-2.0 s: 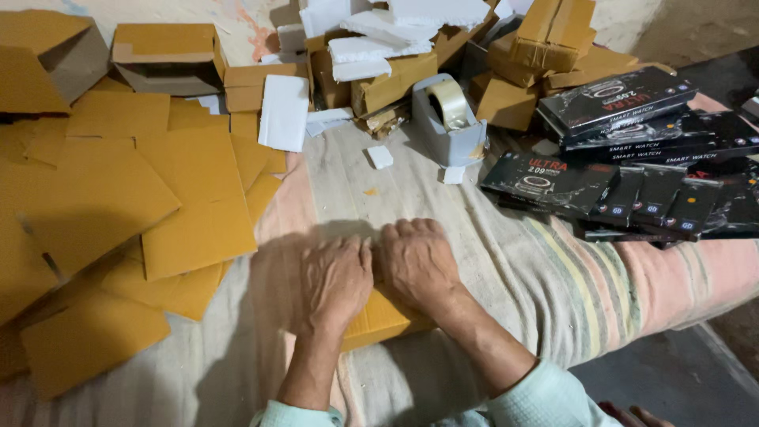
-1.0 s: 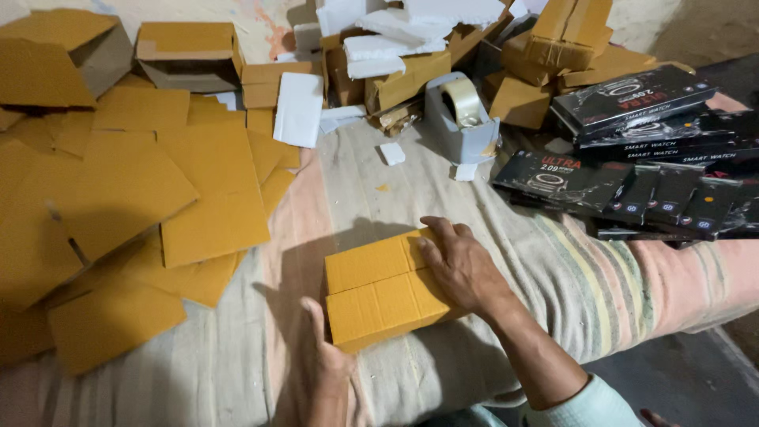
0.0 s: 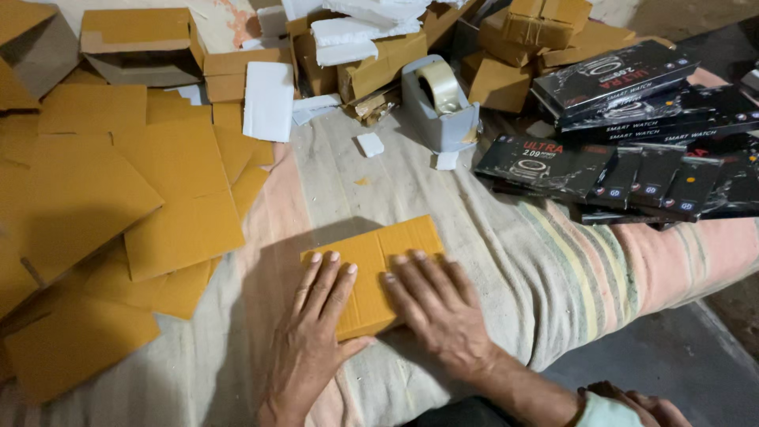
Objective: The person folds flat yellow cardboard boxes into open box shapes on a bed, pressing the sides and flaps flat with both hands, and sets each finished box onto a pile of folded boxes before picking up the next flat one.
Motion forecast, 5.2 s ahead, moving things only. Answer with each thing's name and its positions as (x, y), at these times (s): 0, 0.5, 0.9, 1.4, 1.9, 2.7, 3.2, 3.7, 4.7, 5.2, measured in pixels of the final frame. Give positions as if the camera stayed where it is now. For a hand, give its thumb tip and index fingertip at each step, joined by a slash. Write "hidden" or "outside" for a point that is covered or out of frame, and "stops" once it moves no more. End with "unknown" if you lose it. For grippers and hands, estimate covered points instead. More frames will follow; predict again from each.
small yellow cardboard box: (375, 275) (379, 272) (378, 272) (375, 276) (376, 276) (366, 289) (367, 308) (368, 295) (378, 284) (361, 264)
left hand: (371, 345)/(350, 268) (373, 334)/(344, 264) (376, 335)/(346, 265) (379, 336)/(337, 266) (370, 317)/(333, 267) (360, 225)/(351, 235) (360, 250)/(356, 235) (320, 273)/(301, 246) (326, 294)/(325, 277) (287, 313)/(277, 258)
right hand: (395, 327)/(394, 275) (462, 240)/(430, 210) (424, 277)/(429, 228) (401, 268)/(413, 213) (402, 256)/(416, 208) (401, 240)/(403, 231) (410, 258)/(416, 246) (397, 254)/(404, 209) (419, 254)/(427, 227) (426, 299)/(416, 288)

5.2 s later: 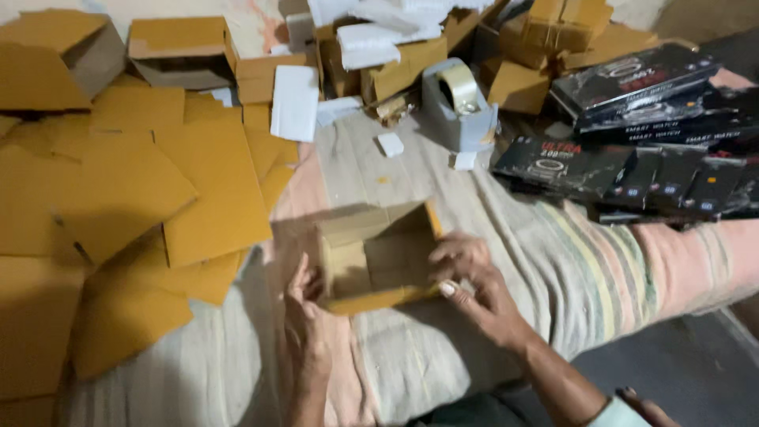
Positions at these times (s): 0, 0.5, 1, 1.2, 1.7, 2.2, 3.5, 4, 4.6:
small yellow cardboard box: (379, 257) (383, 259) (384, 262) (388, 266) (398, 292) (406, 294) (415, 310) (428, 304) (402, 300)
left hand: (309, 301)/(300, 250) (345, 266)/(350, 255) (358, 272)/(339, 241) (344, 271)/(344, 253) (352, 300)/(350, 269) (374, 301)/(353, 272) (397, 282)/(389, 280) (374, 306)/(368, 297) (355, 287)/(337, 261)
right hand: (442, 292)/(432, 282) (416, 265)/(432, 220) (418, 250)/(433, 213) (432, 252)/(429, 233) (389, 292)/(412, 241) (425, 266)/(444, 224) (417, 272)/(421, 249) (377, 277)/(389, 272) (437, 290)/(431, 264)

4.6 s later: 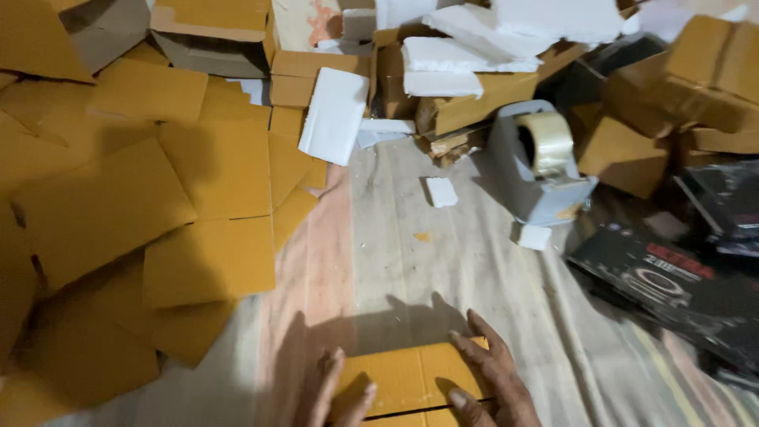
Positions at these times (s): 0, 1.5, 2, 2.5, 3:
small yellow cardboard box: (413, 391) (388, 388) (399, 395) (403, 402) (388, 401)
left hand: (359, 358)/(344, 323) (386, 349)/(369, 306) (371, 349)/(359, 344) (379, 336)/(367, 336) (366, 353)/(360, 345)
right hand: (458, 388)/(456, 347) (398, 373)/(407, 319) (397, 367)/(411, 346) (401, 350)/(414, 335) (401, 377)/(408, 334)

